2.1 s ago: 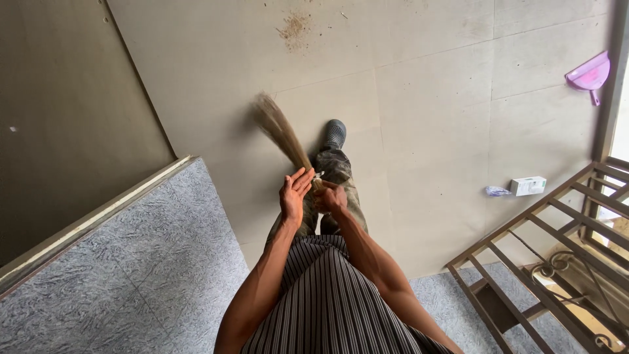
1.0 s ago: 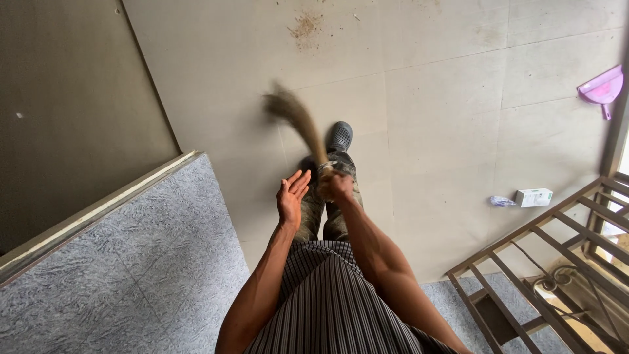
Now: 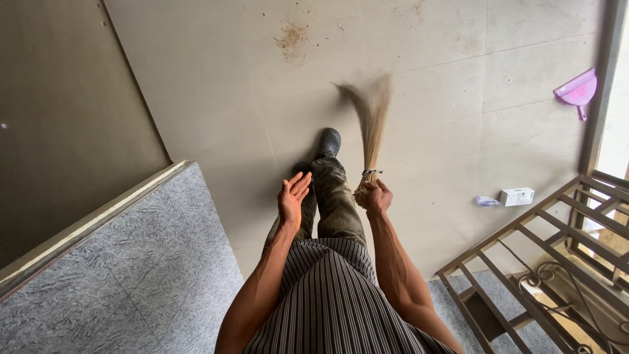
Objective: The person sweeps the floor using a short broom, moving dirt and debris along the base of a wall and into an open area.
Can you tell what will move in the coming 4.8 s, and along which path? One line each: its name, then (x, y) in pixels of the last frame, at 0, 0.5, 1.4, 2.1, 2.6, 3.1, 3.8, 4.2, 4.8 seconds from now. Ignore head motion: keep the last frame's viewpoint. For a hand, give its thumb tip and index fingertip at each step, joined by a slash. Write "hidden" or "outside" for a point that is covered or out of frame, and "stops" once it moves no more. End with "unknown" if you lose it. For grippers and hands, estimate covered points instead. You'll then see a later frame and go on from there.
short straw broom: (371, 141) (320, 132) (261, 136) (339, 100) (357, 112) (302, 97) (349, 89) (278, 82) (330, 73)
left hand: (284, 180)/(302, 173) (294, 167)/(312, 160) (277, 152)/(296, 145) (272, 143)/(293, 138) (270, 138)/(291, 134) (269, 137)/(290, 134) (250, 126)/(273, 123) (252, 117)/(275, 116) (253, 110)/(275, 108)
right hand: (370, 186)/(376, 178) (347, 186)/(346, 172) (301, 169)/(302, 164) (334, 161)/(344, 148) (357, 157)/(364, 149) (308, 171)/(316, 160) (333, 129)/(346, 122) (287, 144)/(298, 129) (323, 116)/(326, 110)

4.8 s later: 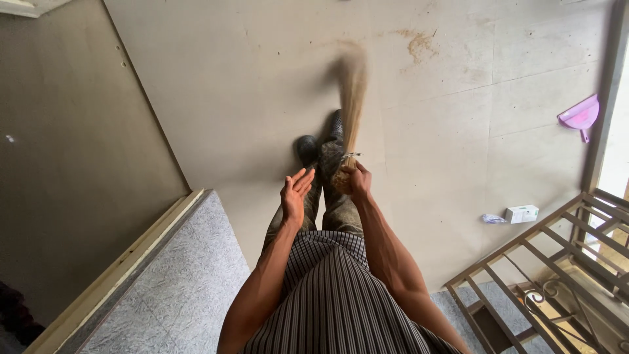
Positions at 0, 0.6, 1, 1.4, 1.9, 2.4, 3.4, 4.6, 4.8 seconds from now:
short straw broom: (351, 126) (323, 138) (359, 133) (342, 149) (315, 145) (364, 138) (345, 106) (362, 89) (365, 92)
left hand: (287, 177)/(305, 169) (291, 172)/(309, 165) (293, 176)/(311, 169) (295, 174)/(313, 167) (290, 174)/(309, 168) (280, 173)/(300, 165) (259, 167)/(280, 159) (298, 116)/(318, 113) (305, 103)/(324, 101)
right hand: (345, 167)/(347, 158) (342, 186)/(335, 179) (355, 188)/(363, 174) (351, 193)/(345, 185) (329, 198)/(334, 184) (352, 175)/(357, 169) (338, 151)/(341, 141) (362, 145)/(369, 136) (367, 141)/(371, 136)

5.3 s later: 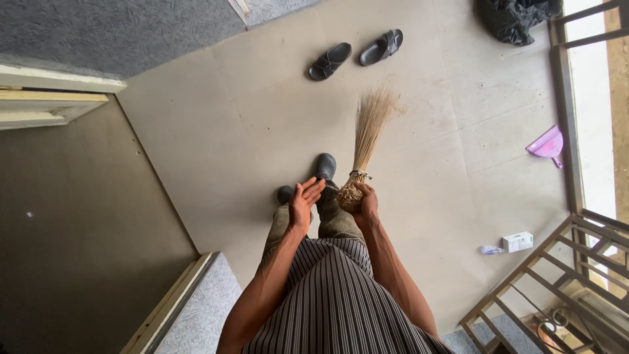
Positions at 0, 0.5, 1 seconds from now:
short straw broom: (364, 152) (290, 180) (234, 166)
left hand: (296, 184)/(315, 178) (257, 205)/(282, 200) (217, 182)/(226, 175)
right hand: (359, 184)/(358, 182) (305, 193)/(296, 194) (245, 181)/(246, 171)

